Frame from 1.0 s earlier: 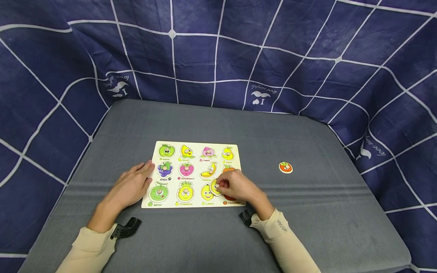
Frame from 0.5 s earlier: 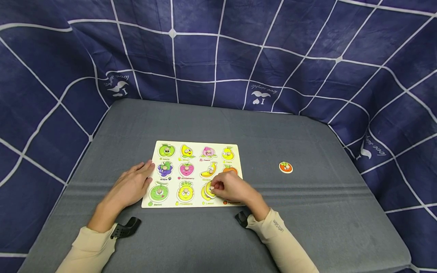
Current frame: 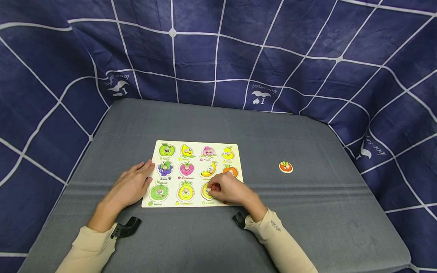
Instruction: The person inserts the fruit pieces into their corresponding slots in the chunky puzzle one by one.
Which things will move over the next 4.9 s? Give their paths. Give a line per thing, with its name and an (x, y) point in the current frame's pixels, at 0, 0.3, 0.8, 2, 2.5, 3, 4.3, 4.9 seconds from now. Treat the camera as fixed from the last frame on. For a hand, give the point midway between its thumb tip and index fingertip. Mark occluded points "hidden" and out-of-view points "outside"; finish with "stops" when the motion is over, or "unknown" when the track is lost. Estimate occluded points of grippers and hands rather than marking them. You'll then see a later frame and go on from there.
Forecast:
right hand: (206, 194) (206, 194) (206, 194) (223, 184) (241, 175) (259, 168) (288, 168) (288, 169)

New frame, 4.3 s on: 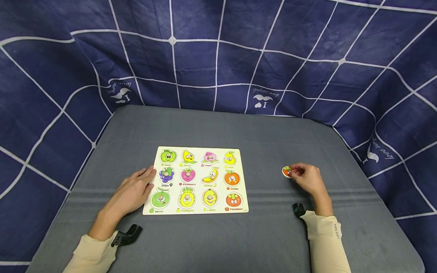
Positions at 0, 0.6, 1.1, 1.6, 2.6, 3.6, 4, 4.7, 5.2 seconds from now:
orange-red persimmon puzzle piece: (289, 172) (289, 172) (288, 172) (289, 172) (284, 174) (275, 178) (268, 181) (259, 185) (251, 190)
right hand: (292, 173) (291, 174) (292, 174) (292, 173) (288, 177) (277, 181) (269, 184) (260, 189) (252, 193)

